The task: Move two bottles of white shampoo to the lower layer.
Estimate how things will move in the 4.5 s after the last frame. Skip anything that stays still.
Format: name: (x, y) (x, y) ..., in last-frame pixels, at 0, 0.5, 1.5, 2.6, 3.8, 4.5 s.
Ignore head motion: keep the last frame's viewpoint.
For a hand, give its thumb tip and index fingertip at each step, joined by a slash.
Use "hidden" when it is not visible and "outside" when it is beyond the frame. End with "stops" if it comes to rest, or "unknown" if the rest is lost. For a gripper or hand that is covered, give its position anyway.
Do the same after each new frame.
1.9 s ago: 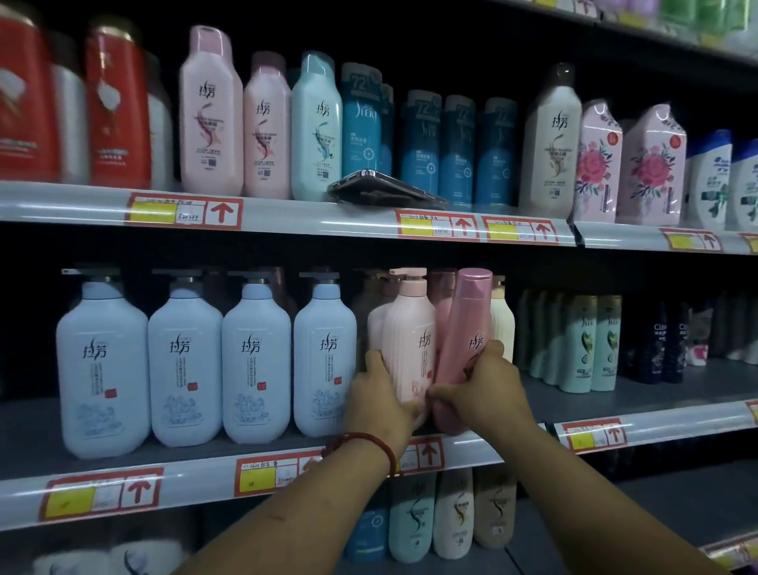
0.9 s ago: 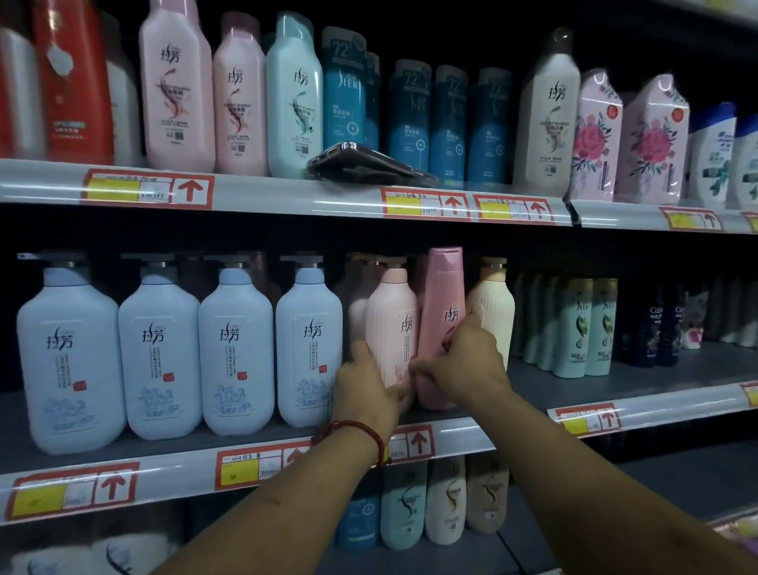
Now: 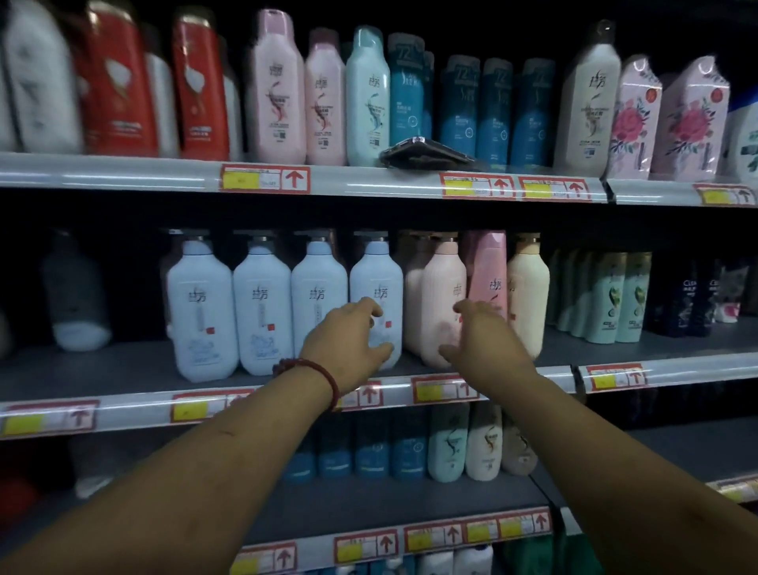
light blue pump bottle: (200, 308) (200, 308) (116, 299) (130, 290) (132, 289) (121, 290)
left hand: (393, 341)/(379, 313) (203, 357)/(174, 327) (119, 338)/(112, 312) (94, 350)/(91, 335) (90, 331)/(64, 323) (87, 343)/(71, 308)
right hand: (441, 344)/(456, 308) (254, 349)/(280, 303) (122, 349)/(151, 327) (128, 336)/(151, 338) (130, 336)/(150, 342) (123, 348)/(142, 315)

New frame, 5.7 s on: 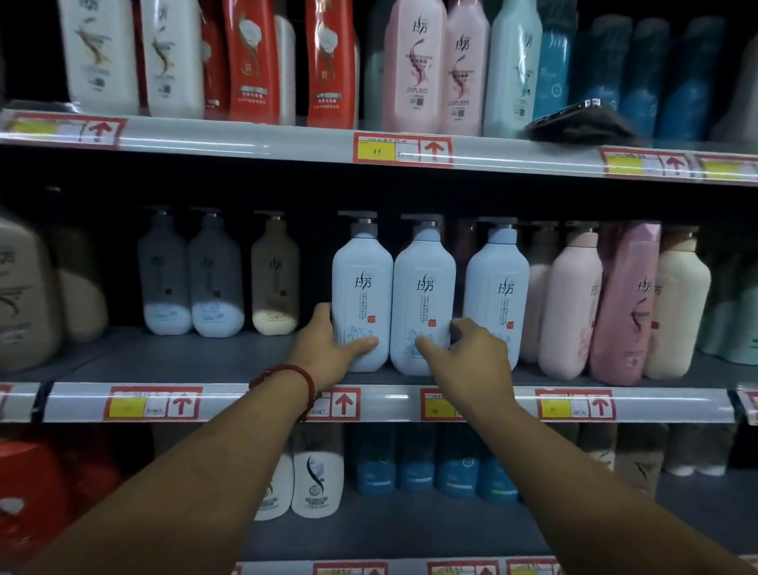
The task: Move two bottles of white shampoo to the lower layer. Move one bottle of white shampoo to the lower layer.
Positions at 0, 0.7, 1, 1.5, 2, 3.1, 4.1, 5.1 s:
light blue pump bottle: (361, 294) (274, 292) (192, 286) (143, 279) (150, 279) (158, 278) (145, 275) (145, 275)
light blue pump bottle: (423, 296) (335, 294) (251, 289) (207, 280) (203, 280) (199, 279) stops
left hand: (374, 339)/(347, 314) (282, 339)/(264, 309) (201, 332)/(185, 300) (150, 322)/(131, 294) (152, 332)/(127, 289) (156, 337)/(132, 298) (210, 331)/(192, 279) (488, 347)/(462, 316)
right hand: (420, 335)/(438, 336) (322, 341)/(352, 321) (235, 332)/(273, 311) (192, 319)/(228, 307) (189, 325)/(223, 313) (185, 338)/(219, 314) (260, 348)/(274, 295) (502, 344)/(513, 326)

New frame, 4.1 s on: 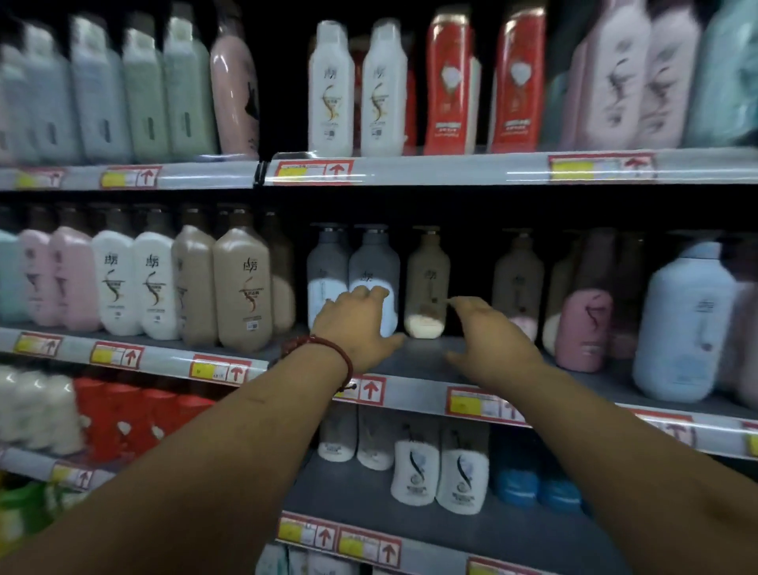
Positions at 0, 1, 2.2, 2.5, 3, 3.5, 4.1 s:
light blue pump bottle: (683, 320) (677, 317) (329, 291) (316, 289) stops
left hand: (404, 332)/(384, 287) (679, 370)/(638, 334) (336, 347)/(316, 293) (316, 344)/(301, 305) (318, 344)/(305, 294) (311, 348)/(295, 327) (452, 346)/(436, 312)
right hand: (442, 350)/(449, 304) (698, 368)/(709, 349) (335, 329)/(354, 323) (321, 332)/(340, 332) (326, 330)/(341, 334) (338, 338)/(348, 319) (496, 347)/(507, 308)

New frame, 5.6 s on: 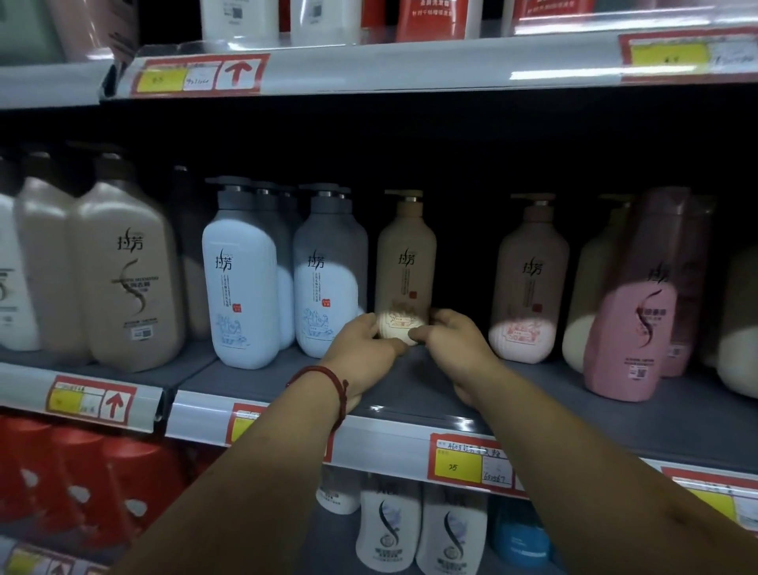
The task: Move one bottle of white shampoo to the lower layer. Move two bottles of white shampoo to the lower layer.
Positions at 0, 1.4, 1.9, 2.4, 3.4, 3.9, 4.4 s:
pale pink pump bottle: outside outside outside outside outside outside (520, 305)
left hand: (404, 351)/(406, 326) (404, 356)/(407, 332) (415, 356)/(405, 313) (673, 432)/(583, 326) outside outside (525, 375)/(507, 329)
right hand: (413, 338)/(414, 316) (417, 333)/(418, 317) (449, 359)/(446, 317) (710, 434)/(695, 331) outside outside (539, 382)/(555, 340)

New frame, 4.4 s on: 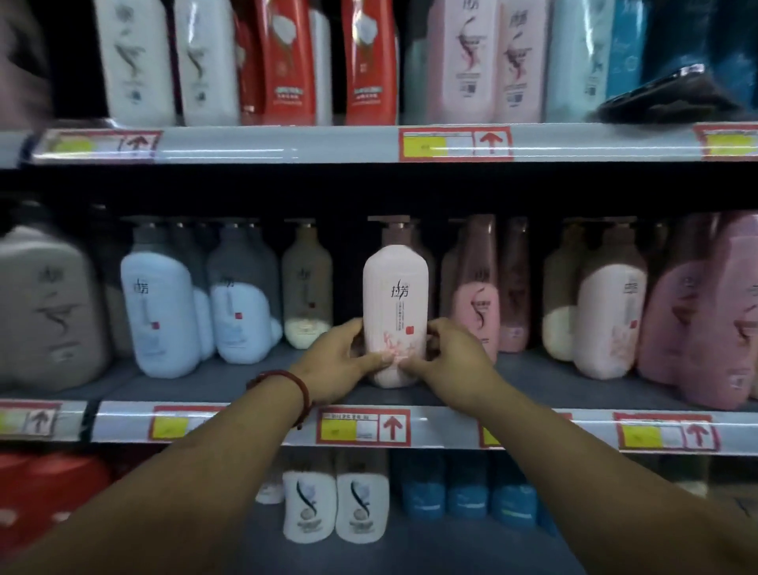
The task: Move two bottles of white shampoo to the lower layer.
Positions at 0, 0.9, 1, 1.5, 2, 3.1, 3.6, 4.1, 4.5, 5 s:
pale pink pump bottle: (394, 306) (388, 304) (390, 304) (404, 303) (416, 297) (410, 293) stops
cream pump bottle: (456, 288) (456, 288) (456, 288) (456, 288) (456, 288) (456, 288) (456, 288) (468, 292) (475, 291) (479, 288)
tapered pink shampoo bottle: (477, 290) (477, 290) (477, 290) (484, 291) (529, 291) (545, 292) stops
left hand: (389, 358)/(383, 324) (384, 351)/(370, 329) (387, 352)/(372, 332) (406, 349)/(384, 329) (417, 340)/(399, 320) (458, 294)/(467, 328) (453, 296)/(461, 314) (461, 343)/(457, 354) (472, 335)/(462, 337) (469, 334)/(450, 317)
right hand: (401, 362)/(416, 330) (466, 333)/(472, 316) (472, 327)/(503, 314) (464, 318)/(506, 316) (511, 335)/(554, 328) (524, 299)/(493, 330) (504, 307)/(481, 325) (488, 337)/(485, 345) (482, 329)/(487, 327) (479, 331)/(491, 319)

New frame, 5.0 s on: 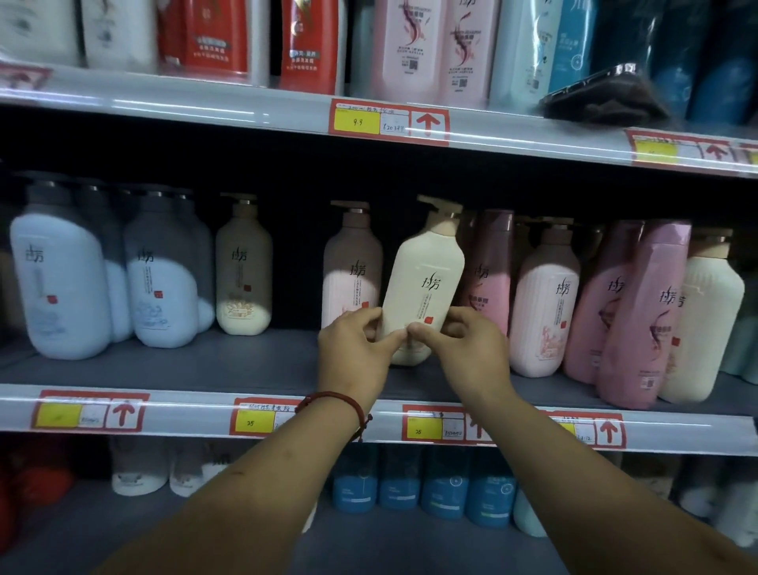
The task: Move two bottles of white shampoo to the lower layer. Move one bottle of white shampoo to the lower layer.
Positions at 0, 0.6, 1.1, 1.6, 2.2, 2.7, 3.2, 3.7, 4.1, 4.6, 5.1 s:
cream pump bottle: (423, 281) (274, 287) (291, 274) stops
tapered pink shampoo bottle: (488, 285) (488, 285) (488, 285) (488, 285) (488, 285) (488, 285) (488, 285) (488, 285) (488, 285) (436, 286) (428, 287)
left hand: (405, 327)/(389, 308) (249, 352)/(245, 321) (267, 337)/(267, 321) (271, 332)/(271, 320) (270, 341)/(281, 319) (272, 335)/(276, 315) (255, 335)/(259, 313) (386, 356)/(369, 311) (464, 341)/(433, 311) (446, 337)/(413, 321) (423, 328)/(385, 318)
right hand: (415, 324)/(430, 312) (263, 336)/(288, 307) (277, 331)/(301, 308) (282, 328)/(300, 321) (283, 338)/(299, 318) (283, 339)/(303, 318) (283, 334)/(288, 306) (429, 337)/(447, 296) (494, 347)/(509, 332) (461, 345)/(454, 330) (551, 340)/(553, 322)

